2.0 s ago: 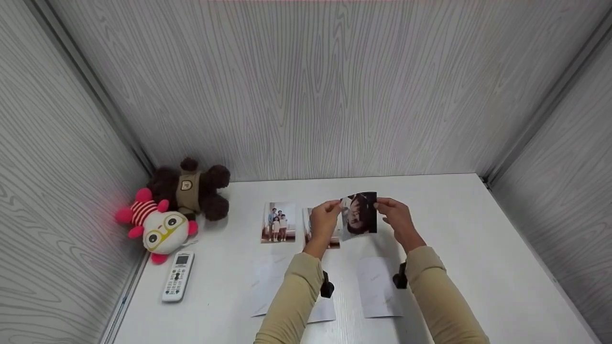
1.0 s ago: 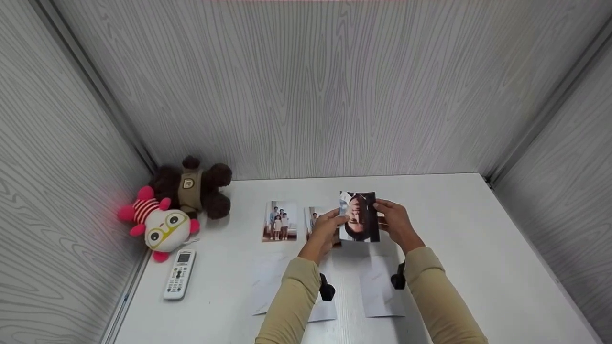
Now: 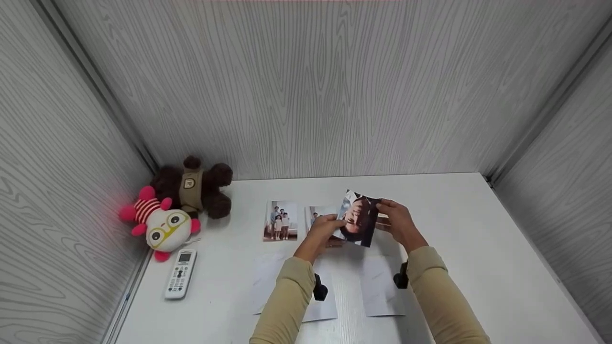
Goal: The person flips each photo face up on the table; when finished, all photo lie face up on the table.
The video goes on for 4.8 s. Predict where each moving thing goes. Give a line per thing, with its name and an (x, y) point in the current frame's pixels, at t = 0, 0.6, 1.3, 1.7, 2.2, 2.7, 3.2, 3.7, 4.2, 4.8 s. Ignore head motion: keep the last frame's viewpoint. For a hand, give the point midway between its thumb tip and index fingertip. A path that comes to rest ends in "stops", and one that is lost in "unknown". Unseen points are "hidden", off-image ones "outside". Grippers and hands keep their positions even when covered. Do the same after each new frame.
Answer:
left hand: (343, 215) (333, 209) (331, 209) (329, 205) (332, 206) (337, 206) (335, 205) (339, 204) (345, 212) (340, 215)
right hand: (373, 198) (373, 199) (376, 198) (373, 201) (373, 200) (375, 201) (368, 202) (369, 203) (374, 201) (375, 211)

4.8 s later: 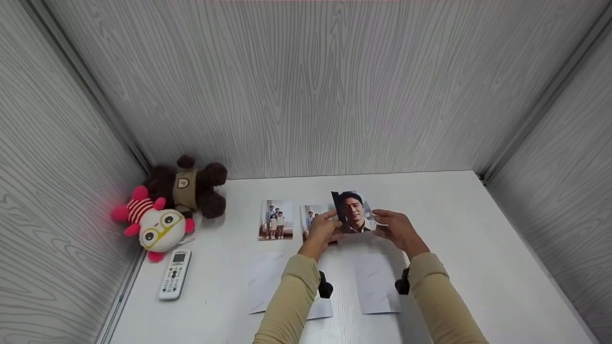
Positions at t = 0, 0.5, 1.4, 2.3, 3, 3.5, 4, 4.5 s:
close-up portrait photo of a man: (354, 211) (357, 217) (359, 222) stops
left hand: (335, 213) (338, 219) (345, 221) (318, 215) (238, 255) (243, 250) stops
right hand: (370, 210) (372, 214) (375, 218) (367, 215) (296, 240) (287, 245) (281, 248) (282, 246)

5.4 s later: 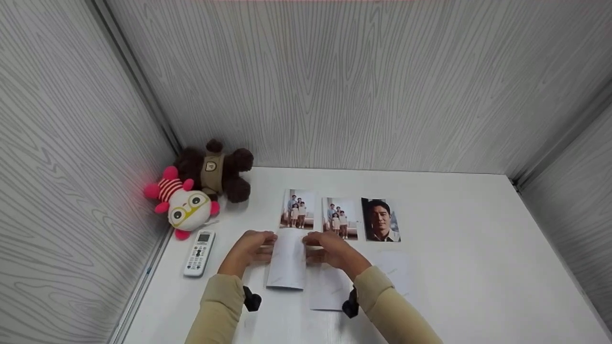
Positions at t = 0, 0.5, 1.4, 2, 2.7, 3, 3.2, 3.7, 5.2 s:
photo of a man in a dark sweater: (289, 259) (302, 232) (302, 215) (301, 221) (305, 227) (306, 225) stops
left hand: (271, 232) (279, 220) (278, 217) (281, 214) (286, 221) (283, 216) (284, 218) (288, 224) (279, 216)
right hand: (301, 232) (316, 219) (313, 222) (313, 227) (316, 221) (317, 221) (316, 220) stops

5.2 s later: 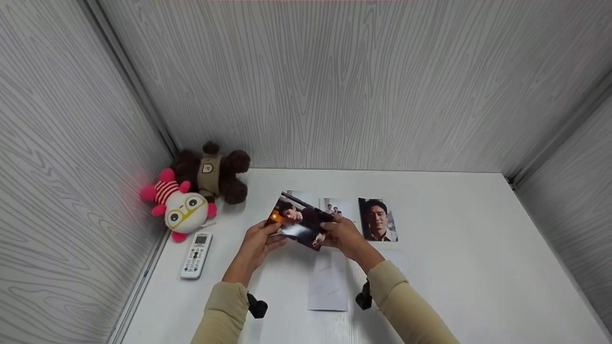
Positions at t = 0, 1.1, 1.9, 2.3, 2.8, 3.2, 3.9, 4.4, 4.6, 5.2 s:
photo of a man in a dark sweater: (301, 222) (292, 250) (283, 258) stops
left hand: (276, 217) (275, 226) (267, 235) (264, 238) (255, 236) (281, 228) (305, 246) (308, 247) (310, 246) (316, 249)
right hand: (316, 217) (307, 235) (298, 244) (296, 248) (309, 241) (342, 236) (359, 240) (354, 239) stops

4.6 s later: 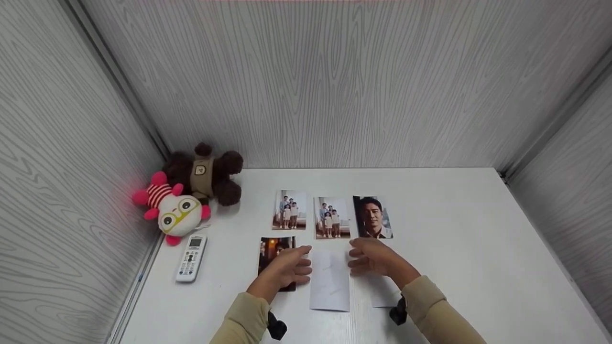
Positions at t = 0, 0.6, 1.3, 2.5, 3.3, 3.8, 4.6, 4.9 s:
photo of a dog in autumn leaves: (330, 280) (332, 277) (336, 249) (332, 218) (343, 220) (345, 213) (345, 221) (342, 216)
left hand: (305, 246) (311, 248) (312, 238) (315, 218) (328, 218) (331, 222) (316, 212) (316, 212)
right hand: (349, 237) (345, 239) (348, 229) (346, 226) (350, 214) (353, 210) (361, 207) (359, 207)

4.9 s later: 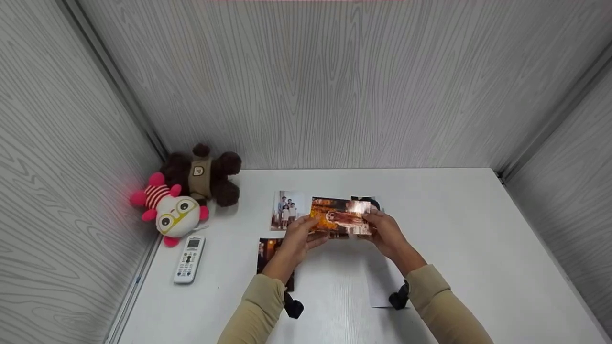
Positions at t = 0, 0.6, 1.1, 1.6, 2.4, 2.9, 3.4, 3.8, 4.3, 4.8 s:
photo of a dog in autumn leaves: (340, 217) (337, 215) (334, 228) (336, 237) (331, 257) (330, 265) stops
left hand: (315, 213) (314, 211) (312, 209) (317, 218) (312, 234) (309, 241) (313, 240) (342, 241) (362, 249) (361, 252)
right hand: (357, 207) (357, 210) (348, 214) (347, 221) (344, 240) (343, 249) (350, 246) (375, 235) (404, 241) (398, 239)

